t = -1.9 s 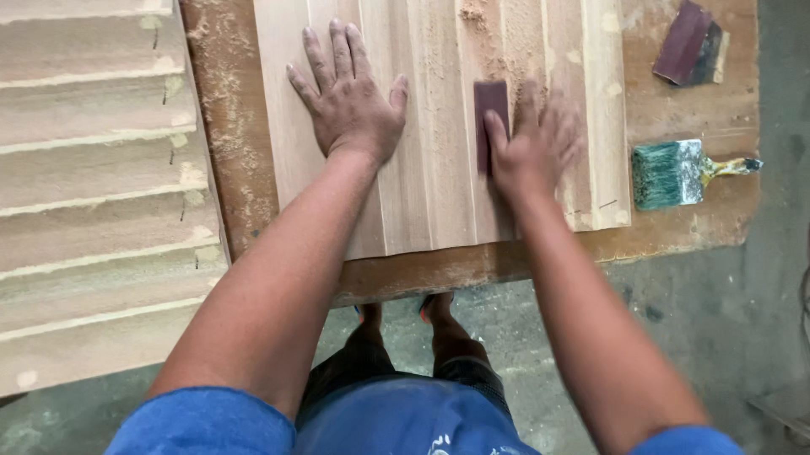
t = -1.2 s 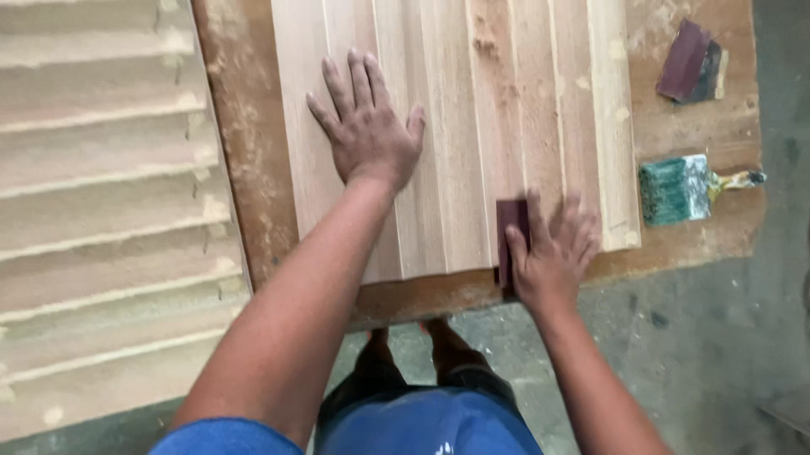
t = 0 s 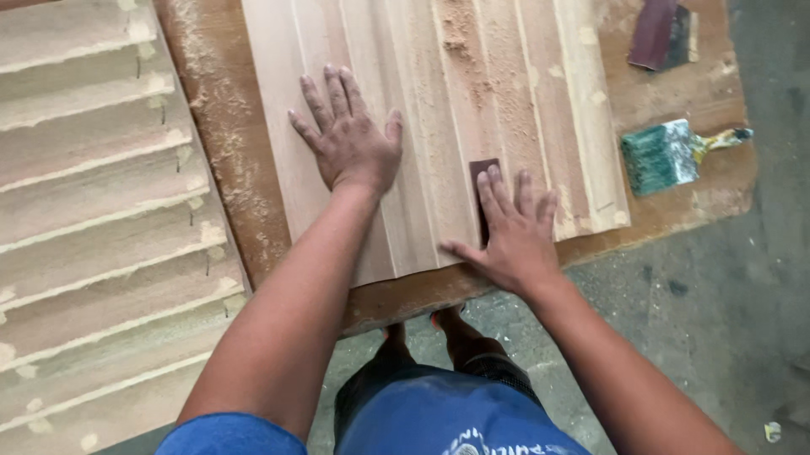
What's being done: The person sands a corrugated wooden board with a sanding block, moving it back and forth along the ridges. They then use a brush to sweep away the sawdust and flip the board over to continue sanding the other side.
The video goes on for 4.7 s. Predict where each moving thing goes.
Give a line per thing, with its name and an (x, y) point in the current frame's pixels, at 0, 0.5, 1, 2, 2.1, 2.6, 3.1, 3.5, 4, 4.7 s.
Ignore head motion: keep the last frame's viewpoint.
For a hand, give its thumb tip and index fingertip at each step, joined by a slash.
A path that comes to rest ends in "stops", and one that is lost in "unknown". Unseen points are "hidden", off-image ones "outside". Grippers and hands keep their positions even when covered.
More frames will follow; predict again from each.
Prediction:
maroon sanding block: (487, 200) (481, 168) (496, 189) (494, 229) (485, 192) (484, 186) (486, 215) (477, 188) (486, 225) (481, 161)
right hand: (439, 246)/(483, 172) (416, 207)/(465, 141) (409, 224)/(467, 162) (443, 299)/(485, 210) (433, 254)/(479, 170) (440, 256)/(477, 166) (441, 290)/(476, 185) (433, 262)/(469, 165) (445, 305)/(478, 201) (429, 240)/(476, 147)

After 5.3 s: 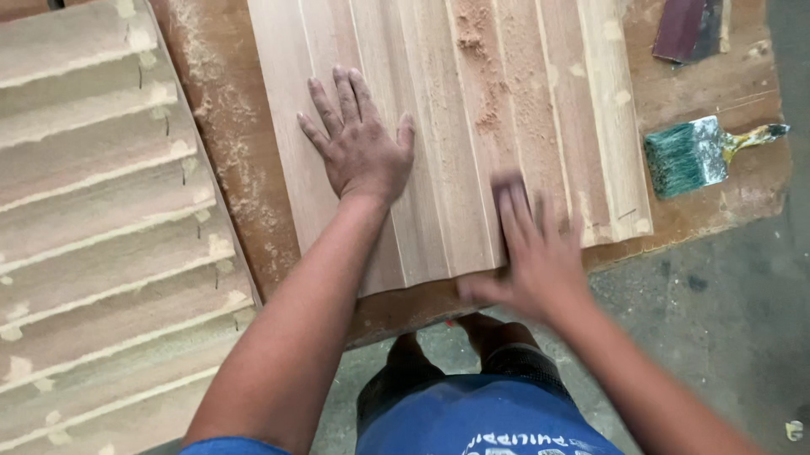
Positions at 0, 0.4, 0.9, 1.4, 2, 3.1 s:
maroon sanding block: (510, 215) (510, 195) (516, 238) (515, 243) (562, 140) (427, 254)
green-bristled paintbrush: (705, 152) (705, 152) (705, 152) (705, 152) (705, 152) (720, 119)
left hand: (409, 116)/(350, 71) (414, 117)/(355, 71) (414, 116)/(355, 70) (415, 117)/(354, 68) (414, 121)/(360, 77) (423, 270)/(419, 269)
right hand: (452, 287)/(503, 189) (453, 274)/(504, 177) (458, 304)/(511, 216) (471, 302)/(510, 226) (569, 171)/(563, 135) (724, 116)/(744, 54)

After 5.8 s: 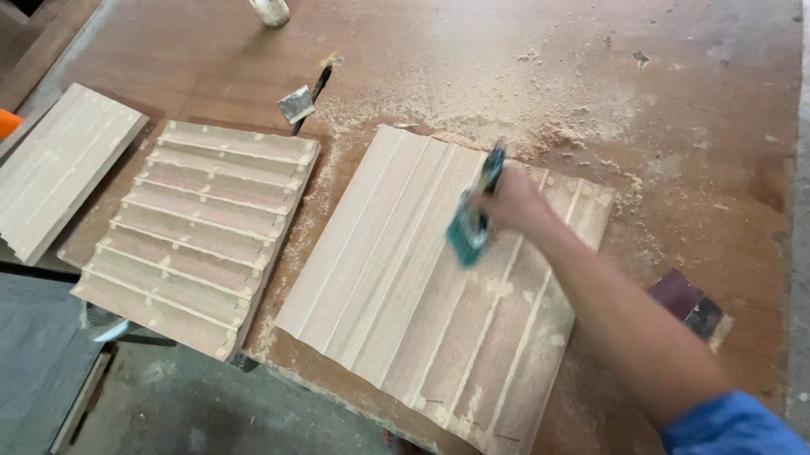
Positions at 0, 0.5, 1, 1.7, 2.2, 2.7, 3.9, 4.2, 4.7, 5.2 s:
corrugated wooden board: (448, 276) (448, 276) (448, 276) (436, 263) (406, 285) (362, 318) (373, 331) (380, 329) (391, 330) (395, 315)
maroon sanding block: hidden hidden (292, 411) (278, 315) (205, 327) (112, 331) (141, 371) (158, 378) (179, 386) (202, 367)
green-bristled paintbrush: (475, 215) (500, 153) (405, 452) outside stops
right hand: (467, 208)/(483, 209) (507, 142)/(513, 149) (465, 438)/(460, 424) (519, 423)/(548, 452) outside outside outside outside outside outside

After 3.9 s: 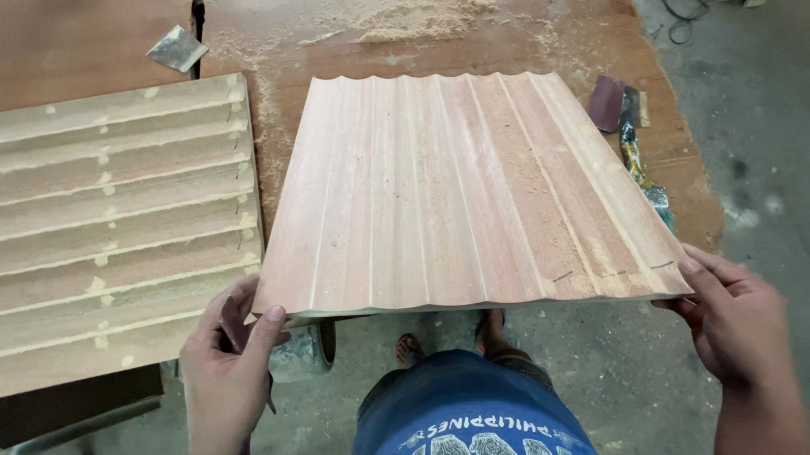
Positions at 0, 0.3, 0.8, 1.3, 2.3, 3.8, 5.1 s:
corrugated wooden board: (453, 181) (450, 183) (453, 189) (447, 182) (461, 156) (470, 171) (470, 171)
maroon sanding block: (235, 329) (251, 337) (266, 350) (273, 328) (391, 314) (507, 248) (498, 206)
left hand: (276, 310)/(259, 279) (290, 318)/(272, 290) (288, 321)/(282, 301) (302, 307)/(294, 297) (396, 301)/(388, 290) (526, 265)/(495, 231) (555, 236)/(487, 192)
right hand: (684, 263)/(677, 248) (670, 267)/(663, 259) (640, 281)/(638, 274) (595, 290)/(595, 276) (547, 174)/(573, 139) (530, 178)/(553, 147) (535, 179)/(555, 146)

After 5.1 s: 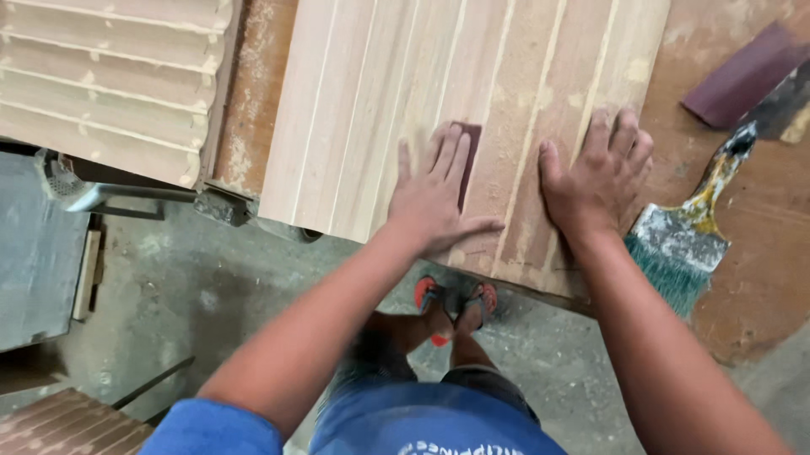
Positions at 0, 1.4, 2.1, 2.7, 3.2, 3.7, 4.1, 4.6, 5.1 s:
maroon sanding block: (464, 162) (461, 144) (443, 220) (457, 145) (462, 126) (434, 254) (436, 269) (444, 233) (457, 179)
left hand: (507, 229)/(466, 139) (522, 207)/(484, 139) (510, 295)/(467, 215) (540, 211)/(483, 137) (536, 173)/(489, 109) (491, 333)/(437, 238) (481, 356)/(442, 254) (488, 314)/(448, 217) (510, 266)/(463, 160)

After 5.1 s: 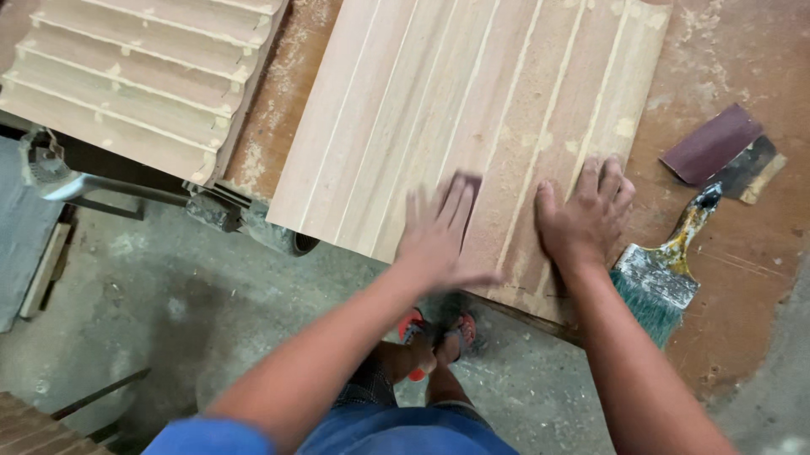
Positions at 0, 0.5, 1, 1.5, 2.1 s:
maroon sanding block: (463, 205) (471, 174) (440, 275) (454, 245) (441, 273)
left hand: (506, 290)/(470, 189) (509, 256)/(478, 166) (478, 366)/(446, 264) (486, 340)/(457, 233) (433, 326)/(445, 278)

